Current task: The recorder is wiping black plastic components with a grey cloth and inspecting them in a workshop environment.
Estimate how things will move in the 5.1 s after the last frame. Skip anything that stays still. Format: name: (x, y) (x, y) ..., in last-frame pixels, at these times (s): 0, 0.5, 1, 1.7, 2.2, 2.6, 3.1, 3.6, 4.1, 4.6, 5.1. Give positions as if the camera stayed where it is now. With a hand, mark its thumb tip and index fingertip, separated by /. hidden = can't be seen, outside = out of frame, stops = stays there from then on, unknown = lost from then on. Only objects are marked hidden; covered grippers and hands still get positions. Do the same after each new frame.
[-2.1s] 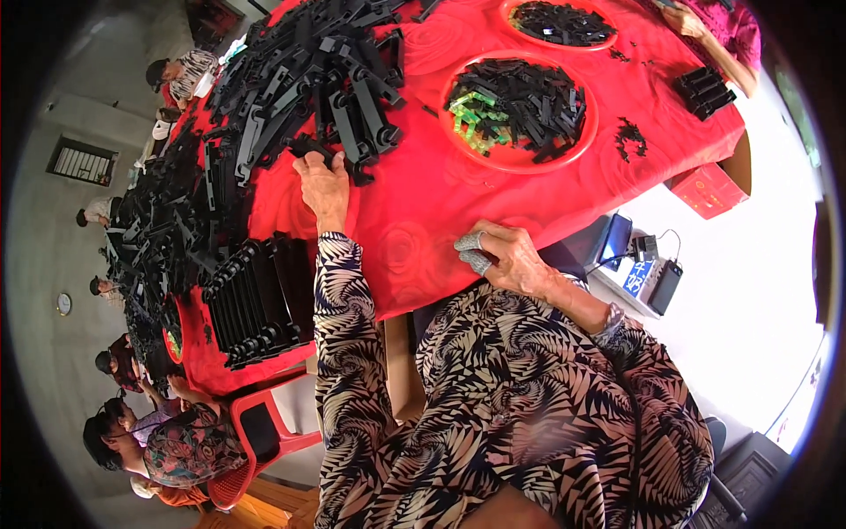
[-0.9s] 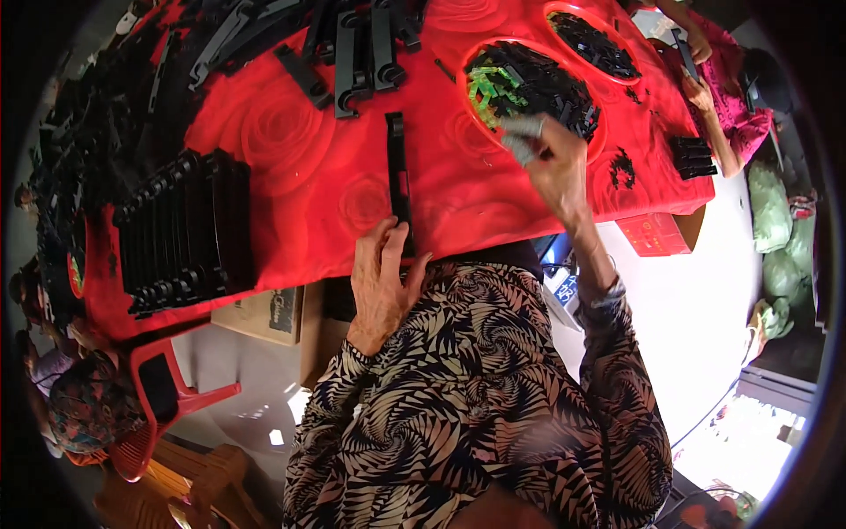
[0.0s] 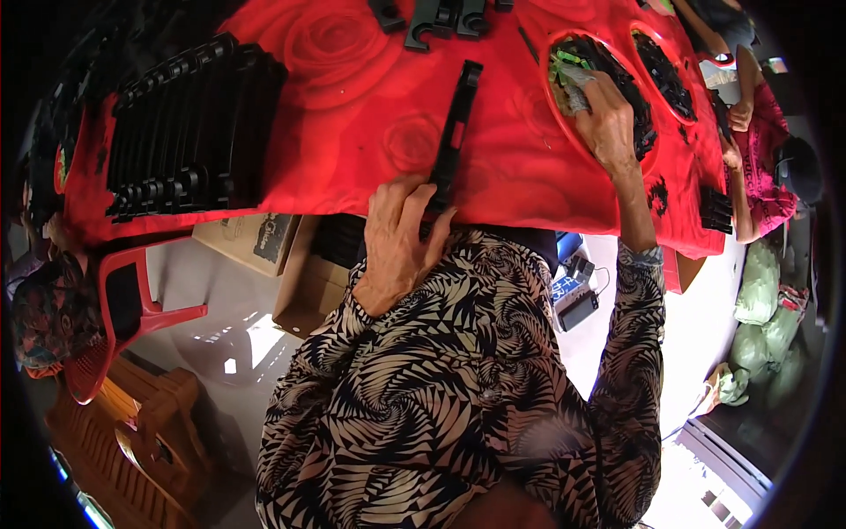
long black plastic bracket: (453, 136) (424, 169) (433, 180) (452, 160) (456, 157) (455, 158) (458, 160) (476, 166) (483, 165) (477, 199) (473, 186)
small green insert: hidden (473, 171) (471, 178) (468, 190) hidden hidden hidden hidden hidden hidden hidden
left hand: (444, 212)/(434, 183) (412, 249)/(387, 224) (417, 229)/(423, 216) (431, 184)/(448, 177) (430, 179)/(447, 170) (431, 180)/(448, 174) (440, 187)/(448, 177) (460, 211)/(450, 192) (461, 197)/(454, 185) (455, 219)/(454, 206) (463, 195)/(457, 172)
right hand: (582, 103)/(574, 80) (486, 166)/(483, 141) (448, 193)/(443, 177) (481, 185)/(493, 168) (480, 185)/(489, 165) (483, 193)/(485, 170) (476, 193)/(481, 173) (478, 206)/(486, 192) (495, 214)/(497, 181) (497, 220)/(490, 179) (508, 210)/(491, 172)

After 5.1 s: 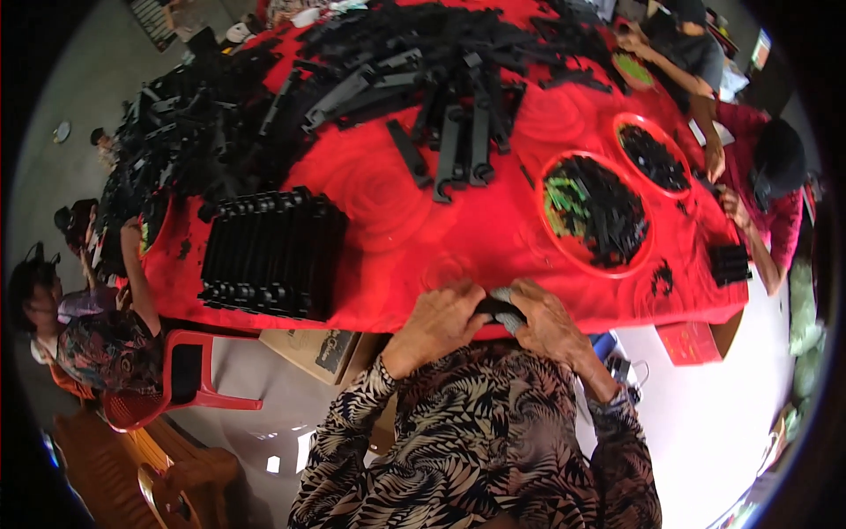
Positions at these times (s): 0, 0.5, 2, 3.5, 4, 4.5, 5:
right hand: (522, 324)/(505, 296) (523, 321)/(508, 300) (503, 320)/(493, 284) (505, 304)/(494, 280) stops

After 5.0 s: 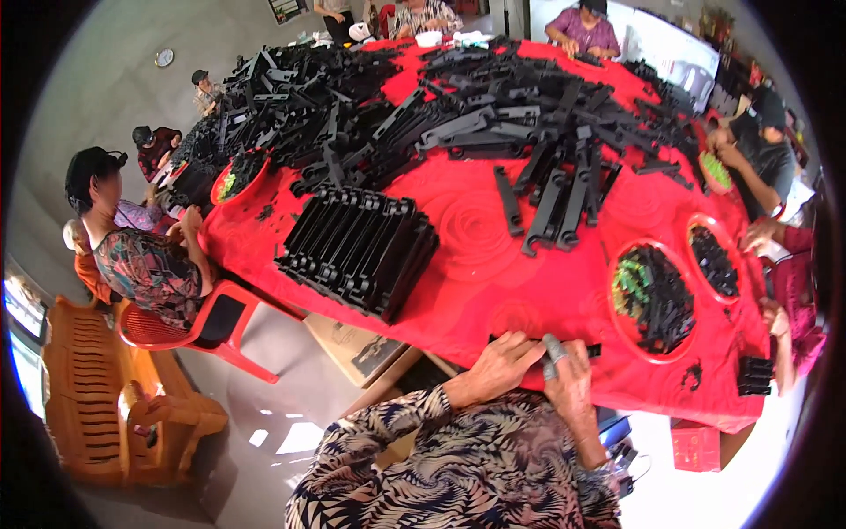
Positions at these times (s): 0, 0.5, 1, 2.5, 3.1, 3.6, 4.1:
left hand: (527, 362)/(542, 345) (571, 406)/(591, 403) (565, 480)/outside outside/(636, 516) (544, 400)/(559, 380) (491, 358)/(497, 336) (493, 357)/(496, 339)
right hand: (553, 362)/(553, 337) (544, 375)/(547, 351) (551, 364)/(546, 343) (551, 378)/(549, 347) (544, 371)/(545, 343) (596, 360)/(600, 340) (601, 362)/(616, 338)

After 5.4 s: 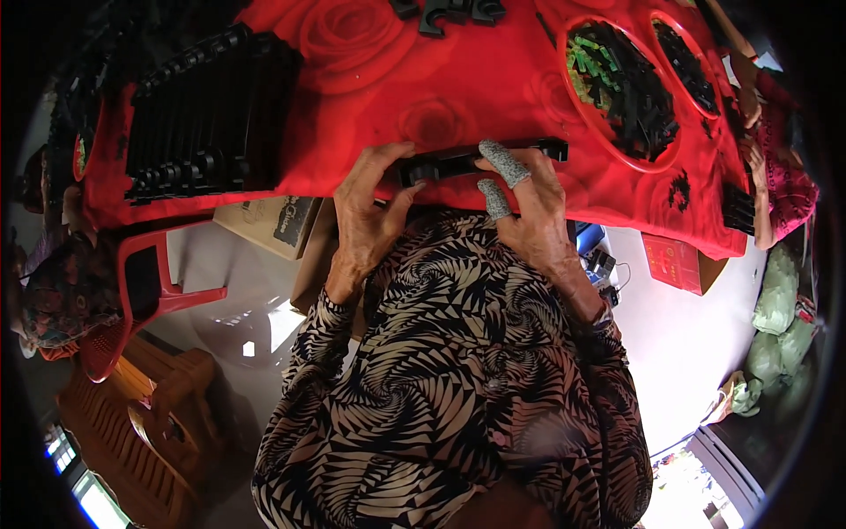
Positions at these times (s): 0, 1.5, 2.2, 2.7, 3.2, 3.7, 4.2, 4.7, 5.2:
long black plastic bracket: (481, 159) (484, 168) (492, 161) (498, 155) stops
small green insert: hidden (488, 170) (493, 162) (499, 156) stops
left hand: (414, 187)/(411, 152) (432, 201)/(422, 173) (438, 191)/(433, 166) (442, 183)/(436, 159) stops
right hand: (492, 187)/(488, 152) (592, 193)/(613, 163) (656, 197)/(669, 175) (638, 151)/(630, 130) (627, 149)/(618, 136) (624, 152)/(606, 126) (631, 157)/(608, 130) (631, 158)/(612, 132) (637, 154)/(629, 139)

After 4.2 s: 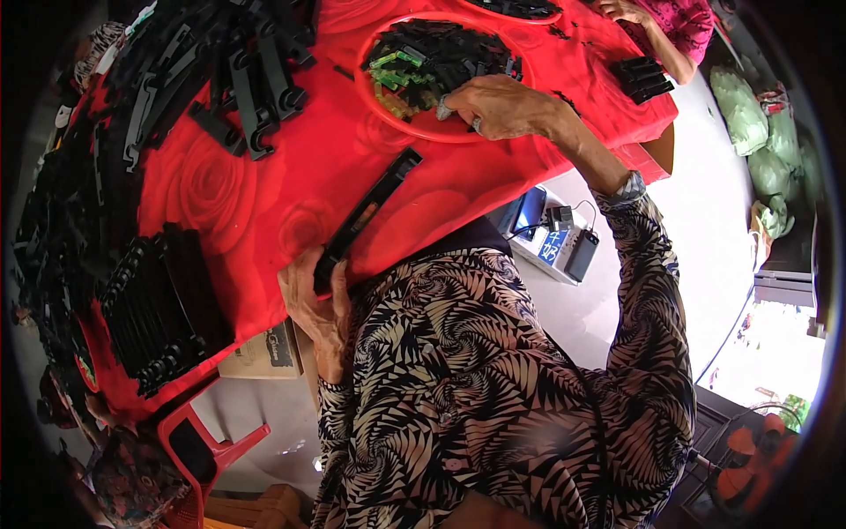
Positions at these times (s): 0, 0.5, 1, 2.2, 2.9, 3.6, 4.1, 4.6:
small black plastic strip: hidden hidden hidden hidden hidden (385, 237) (404, 260) (409, 258)
left hand: (338, 263)/(322, 250) (340, 264)/(323, 250) (340, 262)/(323, 248) (341, 261)/(324, 248) (343, 267)/(309, 249) (386, 258)/(378, 244) (399, 264)/(393, 257) (402, 264)/(396, 259)
right hand: (488, 122)/(453, 115) (492, 121)/(460, 112) (495, 113)/(477, 106) (464, 102)/(453, 86) (457, 108)/(456, 86) (406, 239)/(384, 189) (423, 261)/(394, 214) (419, 269)/(402, 224)

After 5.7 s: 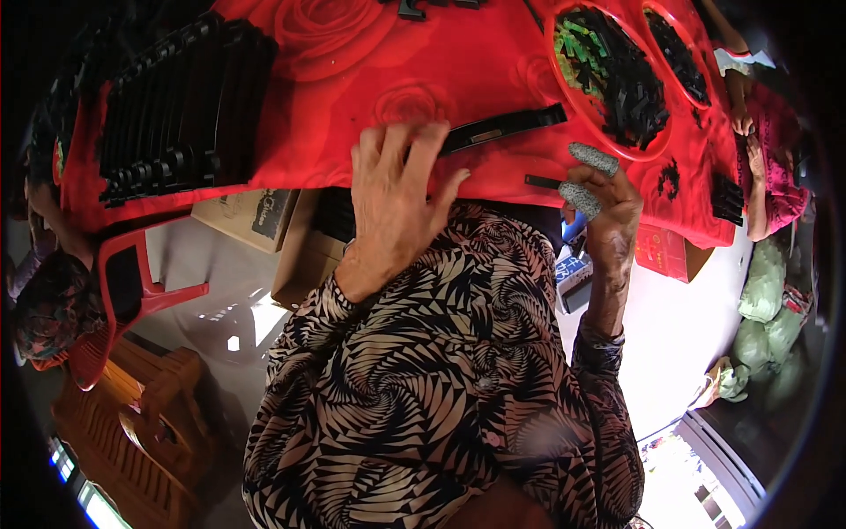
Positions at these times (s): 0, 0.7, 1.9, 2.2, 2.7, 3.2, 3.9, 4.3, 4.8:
long black plastic bracket: (486, 132) (466, 167) (456, 181) (456, 179) (470, 168) (464, 161) (446, 156) stops
small green insert: (486, 135) (467, 169) hidden hidden hidden hidden hidden hidden hidden
small black plastic strip: (543, 181) (501, 176) (464, 183) (461, 183) hidden hidden hidden hidden hidden
left hand: (454, 171)/(447, 129) (419, 209)/(413, 179) (434, 225)/(418, 192) (444, 226)/(423, 188) (439, 227)/(432, 201) (435, 218)/(434, 199) (433, 194)/(435, 188) (434, 196)/(432, 189) (432, 191)/(426, 188)
right hand: (560, 192)/(574, 151) (519, 176)/(525, 125) (492, 180)/(478, 134) (491, 181)/(480, 127) (488, 189)/(479, 135) (480, 179)/(469, 128) (447, 203)/(454, 152) (452, 201)/(457, 157) (463, 208)/(461, 174)

